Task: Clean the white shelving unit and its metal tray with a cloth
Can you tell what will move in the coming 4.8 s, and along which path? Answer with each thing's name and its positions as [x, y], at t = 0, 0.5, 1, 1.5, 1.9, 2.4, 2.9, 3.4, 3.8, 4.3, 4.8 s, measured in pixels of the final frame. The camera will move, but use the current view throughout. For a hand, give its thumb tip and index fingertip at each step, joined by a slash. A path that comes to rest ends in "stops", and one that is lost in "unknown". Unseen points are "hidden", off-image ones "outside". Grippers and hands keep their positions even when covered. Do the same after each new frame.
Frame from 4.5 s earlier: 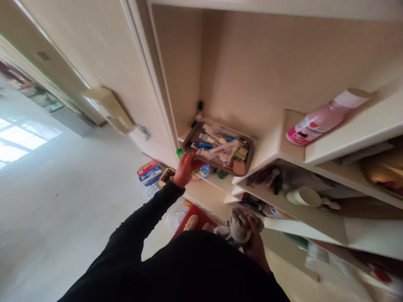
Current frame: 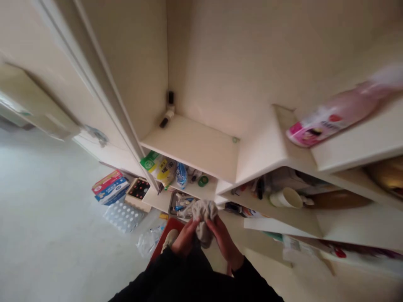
grey cloth with blue trim: [204, 218] [263, 230] [281, 253] [277, 206] [241, 204] [261, 207] [243, 223] [242, 220] [246, 222] [244, 213] [239, 203]
pink bottle with white cap: [340, 115] [340, 115] [328, 113] [229, 216] [214, 213] [216, 204] [219, 214] [217, 208] [217, 213] [219, 205] [220, 197]
left hand: [199, 214]/[204, 216] [281, 154]/[271, 127] [332, 140]/[313, 100] [234, 252]/[230, 196] [220, 232]/[215, 198] [212, 215]/[217, 201] [226, 229]/[218, 209] [227, 235]/[214, 197] [223, 239]/[222, 198] [232, 236]/[219, 192] [229, 220]/[217, 184]
right hand: [206, 218]/[203, 212] [279, 226]/[266, 214] [309, 247]/[286, 233] [293, 252]/[251, 186] [240, 205]/[235, 199] [297, 200]/[254, 185] [235, 210]/[234, 192] [237, 205]/[239, 191] [239, 211]/[243, 198] [240, 204]/[241, 190] [236, 193]/[237, 182]

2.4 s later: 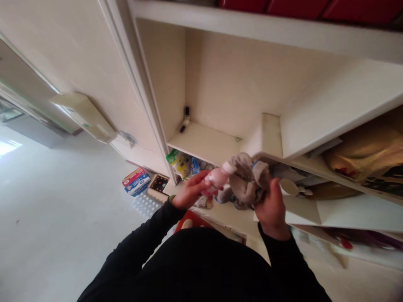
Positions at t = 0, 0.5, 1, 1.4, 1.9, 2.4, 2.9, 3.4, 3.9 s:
grey cloth with blue trim: [246, 180] [235, 191] [234, 188] [235, 187] [235, 184] [233, 179] [222, 184] [216, 164] [231, 170]
pink bottle with white cap: [217, 178] [220, 186] [219, 183] [219, 185] [221, 181] [223, 178] [217, 167] [217, 155] [215, 174]
left hand: [214, 181]/[220, 179] [223, 191]/[221, 186] [223, 195]/[219, 178] [221, 196]/[224, 179] [226, 195]/[222, 175] [228, 191]/[222, 170] [217, 176]/[214, 166] [208, 162]/[217, 165] [207, 160]/[220, 182]
right hand: [264, 173]/[244, 168] [230, 183]/[231, 173] [230, 179]/[233, 172] [231, 182]/[234, 174] [233, 179]/[234, 170] [230, 173]/[232, 166] [222, 176]/[218, 169] [215, 181]/[211, 162] [232, 163]/[231, 146]

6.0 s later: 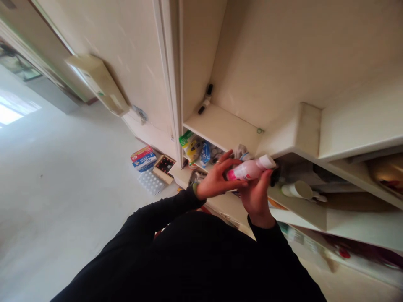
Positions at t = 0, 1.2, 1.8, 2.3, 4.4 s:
grey cloth with blue trim: [242, 155] [239, 171] [231, 166] [241, 140] [303, 133]
pink bottle with white cap: [249, 170] [277, 189] [271, 181] [304, 196] [339, 189]
left hand: [248, 187]/[242, 164] [234, 148]/[231, 151] [232, 168]/[228, 163] [252, 148]/[249, 144] [312, 152]/[300, 151]
right hand: [266, 166]/[240, 155] [277, 185]/[264, 175] [261, 180]/[258, 170] [276, 185]/[290, 178] [298, 181]/[326, 167]

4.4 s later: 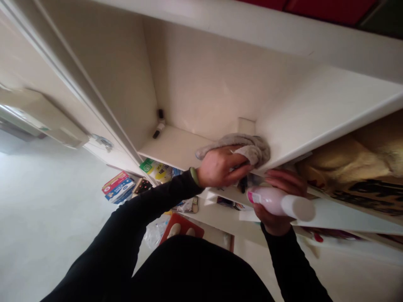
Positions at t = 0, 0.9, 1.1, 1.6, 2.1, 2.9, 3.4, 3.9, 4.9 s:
grey cloth with blue trim: [242, 150] [242, 124] [241, 119] [242, 125] [244, 129] [179, 142] [242, 149] [246, 139] [235, 149]
pink bottle with white cap: [278, 202] [253, 191] [254, 190] [254, 190] [258, 195] [274, 202] [270, 202] [269, 201] [274, 205]
right hand: [248, 199]/[265, 181] [231, 187]/[246, 174] [233, 188]/[245, 172] [234, 188]/[245, 174] [237, 194]/[245, 178] [256, 208]/[255, 187] [249, 203]/[254, 184] [246, 204]/[252, 184] [254, 213]/[255, 188]

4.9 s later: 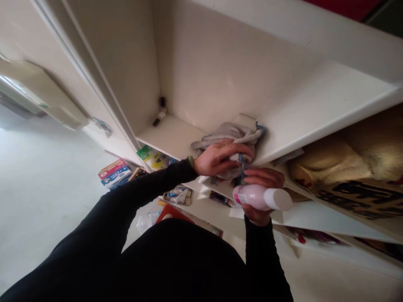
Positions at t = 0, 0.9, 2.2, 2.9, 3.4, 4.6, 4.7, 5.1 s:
grey cloth with blue trim: [232, 143] [232, 146] [230, 142] [233, 144] [233, 132] [233, 132] [232, 131] [225, 137]
pink bottle with white cap: [260, 197] [257, 196] [253, 195] [252, 191] [248, 189] stops
left hand: [237, 164]/[248, 159] [239, 159]/[248, 161] [240, 155]/[254, 154] [242, 143]/[252, 141] [249, 125]/[257, 122] [255, 122]/[252, 118] [253, 122]/[249, 116] [240, 126]/[242, 117]
right hand: [240, 203]/[245, 181] [236, 201]/[242, 180] [235, 196]/[240, 179] [233, 193]/[240, 178] [227, 189]/[236, 175] [230, 186]/[239, 175] stops

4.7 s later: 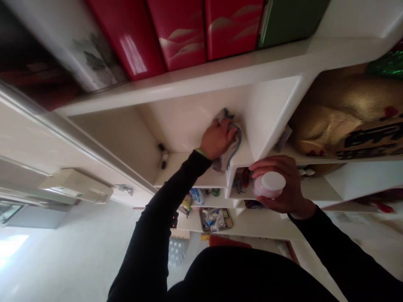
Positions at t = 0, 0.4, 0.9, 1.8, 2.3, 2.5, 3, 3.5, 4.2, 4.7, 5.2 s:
grey cloth with blue trim: [227, 141] [224, 149] [231, 151] [233, 157] [235, 167] [230, 168] [202, 138] [236, 154] [236, 141] [237, 152] [240, 129]
left hand: [239, 127]/[234, 122] [230, 135]/[229, 126] [237, 143]/[236, 128] [232, 145]/[238, 133] [240, 162]/[246, 150] [224, 166]/[233, 157] [188, 119]/[185, 115] [244, 171]/[246, 151] [244, 141]/[249, 130] [246, 158]/[250, 140] [244, 119]/[241, 112]

